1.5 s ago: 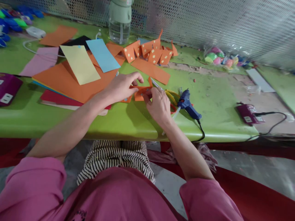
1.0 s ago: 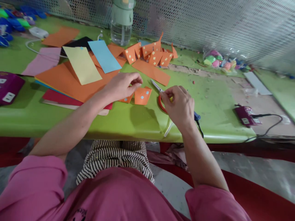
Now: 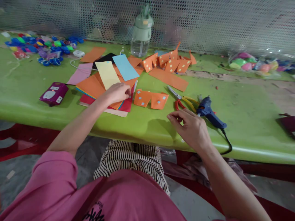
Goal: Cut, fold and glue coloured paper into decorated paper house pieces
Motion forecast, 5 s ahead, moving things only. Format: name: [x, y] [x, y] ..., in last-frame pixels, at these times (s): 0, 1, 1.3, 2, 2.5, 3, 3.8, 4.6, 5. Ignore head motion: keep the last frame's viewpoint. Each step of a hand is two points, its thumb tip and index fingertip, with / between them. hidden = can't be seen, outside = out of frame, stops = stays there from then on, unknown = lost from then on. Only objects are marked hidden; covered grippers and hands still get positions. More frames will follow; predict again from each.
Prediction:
blue hot glue gun: [207, 111] [207, 111] [235, 115] [173, 119] [171, 118] [171, 118] [203, 110] stops
left hand: [127, 95]/[129, 96] [151, 96]/[152, 95] [150, 97]/[151, 96] [150, 97]/[152, 96] [151, 97]/[152, 96] [151, 97]/[152, 96] [153, 95]/[153, 95] [157, 96]/[159, 91] [157, 94]/[155, 93]
right hand: [169, 115]/[169, 118] [204, 121]/[207, 113] [216, 121]/[209, 120] [168, 123]/[175, 126] [166, 122]/[174, 125] [166, 122]/[173, 124] [196, 113]/[203, 110] [165, 102]/[163, 104] [162, 106]/[163, 109]

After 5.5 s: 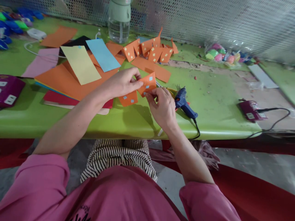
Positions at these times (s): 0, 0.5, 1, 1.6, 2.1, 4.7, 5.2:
folded orange paper piece with blue dots: [140, 89] [140, 91] [136, 93] [130, 95] [132, 96] [172, 68] [172, 68]
left hand: [142, 83]/[139, 83] [142, 86]/[140, 85] [142, 82]/[140, 81] [125, 70]/[126, 70] [121, 69]/[120, 72] [120, 71]/[113, 80] [116, 72]/[111, 77]
right hand: [147, 94]/[148, 97] [149, 94]/[152, 97] [152, 90]/[152, 92] [151, 91]/[143, 83] [145, 83]/[144, 85] unknown

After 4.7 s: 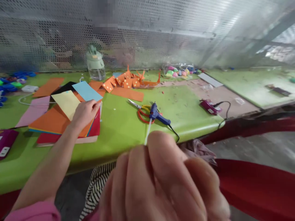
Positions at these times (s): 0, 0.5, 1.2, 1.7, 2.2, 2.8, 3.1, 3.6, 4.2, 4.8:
large red paper sheet: [60, 139] [60, 139] [60, 139] [60, 139] [60, 139] [60, 139] [60, 139] [60, 139] [84, 117] [94, 117]
pale yellow paper rectangle: [67, 103] [67, 103] [67, 103] [69, 101] [58, 99] [38, 98] outside stops
stack of coloured paper with orange top sheet: [56, 120] [56, 120] [56, 120] [56, 120] [56, 120] [56, 120] [58, 114] [73, 104] [76, 105] [81, 108]
left hand: [101, 103]/[96, 111] [98, 104]/[95, 108] [25, 98]/[28, 97] [65, 101]/[62, 95] [49, 100]/[44, 88] [39, 111]/[38, 108] [44, 119]/[44, 112] [42, 101]/[44, 97] [33, 104]/[36, 103] [37, 111]/[34, 105]

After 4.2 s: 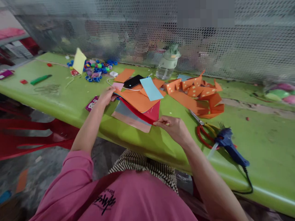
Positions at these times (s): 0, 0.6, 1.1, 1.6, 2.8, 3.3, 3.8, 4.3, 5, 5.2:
blue hot glue gun: [228, 143] [228, 143] [228, 143] [228, 143] [245, 164] [289, 153] [274, 152] stops
large red paper sheet: [147, 113] [158, 117] [168, 116] [201, 118] [126, 117] [149, 118] [156, 118] [172, 126] [170, 122] [170, 122]
red-handled scissors: [204, 133] [204, 133] [204, 133] [204, 133] [202, 135] [236, 137] [239, 138] stops
yellow-handled scissors: [212, 129] [212, 129] [212, 129] [212, 129] [209, 134] [247, 136] stops
left hand: [117, 89]/[118, 89] [118, 95]/[118, 90] [134, 118]/[140, 109] [145, 124]/[146, 112] [124, 130]/[135, 124] [143, 130]/[150, 129] [141, 129]/[150, 130] [150, 134]/[156, 135] [165, 144]/[164, 142] [164, 143]/[162, 141]
right hand: [154, 120]/[157, 126] [166, 135]/[166, 136] [179, 133]/[172, 132] [251, 133]/[245, 123] [206, 138]/[205, 136] [244, 141]/[244, 138] [180, 145]/[174, 142] [185, 153]/[182, 149] [182, 152]/[179, 147] [186, 150]/[182, 149]

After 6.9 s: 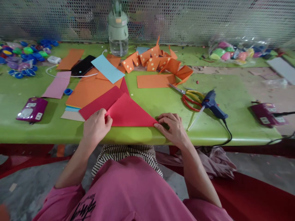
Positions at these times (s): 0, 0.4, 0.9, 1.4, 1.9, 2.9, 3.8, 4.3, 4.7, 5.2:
large red paper sheet: [119, 109] [119, 109] [119, 109] [120, 110] [117, 106] [121, 108] [121, 107] [144, 97] [147, 156] [142, 140]
left hand: [107, 116]/[105, 118] [109, 112]/[105, 117] [111, 112]/[106, 115] [111, 112]/[120, 103] [118, 117]/[133, 115] [119, 121]/[123, 109] [134, 147]/[134, 123] unknown
right hand: [155, 124]/[158, 125] [153, 124]/[159, 126] [154, 124]/[159, 127] [160, 126]/[158, 122] [155, 130]/[148, 124] [135, 137]/[132, 121] [153, 142]/[158, 127] [155, 118]/[156, 91] [137, 114]/[156, 119] [138, 108]/[156, 117]

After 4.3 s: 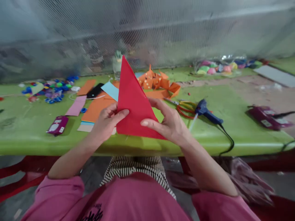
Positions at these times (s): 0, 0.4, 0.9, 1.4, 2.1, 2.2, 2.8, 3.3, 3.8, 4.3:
large red paper sheet: [135, 107] [138, 147] [136, 138] [132, 135] [139, 148] [139, 148] [138, 143] [133, 131] [137, 132] [141, 148]
right hand: [141, 120]/[144, 103] [129, 117]/[145, 122] [132, 115]/[147, 122] [134, 122]/[149, 127] [131, 116]/[142, 124] [132, 116]/[143, 124] [133, 123]/[144, 130] [135, 118]/[147, 125] [139, 120]/[149, 128] [127, 113]/[135, 114]

